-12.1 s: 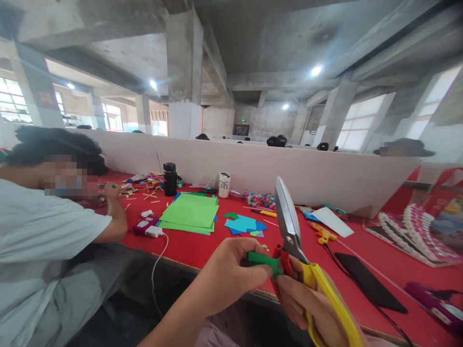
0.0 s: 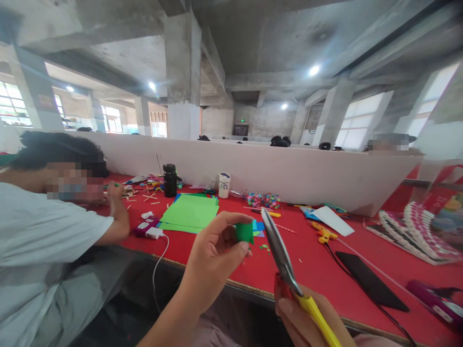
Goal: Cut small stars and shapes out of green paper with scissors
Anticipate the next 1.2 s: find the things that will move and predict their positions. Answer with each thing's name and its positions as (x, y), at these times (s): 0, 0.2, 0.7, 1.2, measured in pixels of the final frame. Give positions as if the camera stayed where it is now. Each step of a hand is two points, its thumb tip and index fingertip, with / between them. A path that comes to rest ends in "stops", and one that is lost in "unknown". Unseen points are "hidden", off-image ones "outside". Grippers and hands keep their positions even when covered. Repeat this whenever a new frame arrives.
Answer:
scissors with yellow and red handles: (287, 274) (299, 263) (294, 252) (282, 245)
small dark green paper piece: (245, 232) (269, 254) (267, 261) (257, 257)
left hand: (247, 244)/(253, 225) (263, 269)/(274, 265) (258, 273)/(279, 261) (250, 273)/(258, 259)
right hand: (277, 291)/(284, 317) (279, 283)/(281, 314) (265, 273)/(277, 305) (251, 262)/(263, 290)

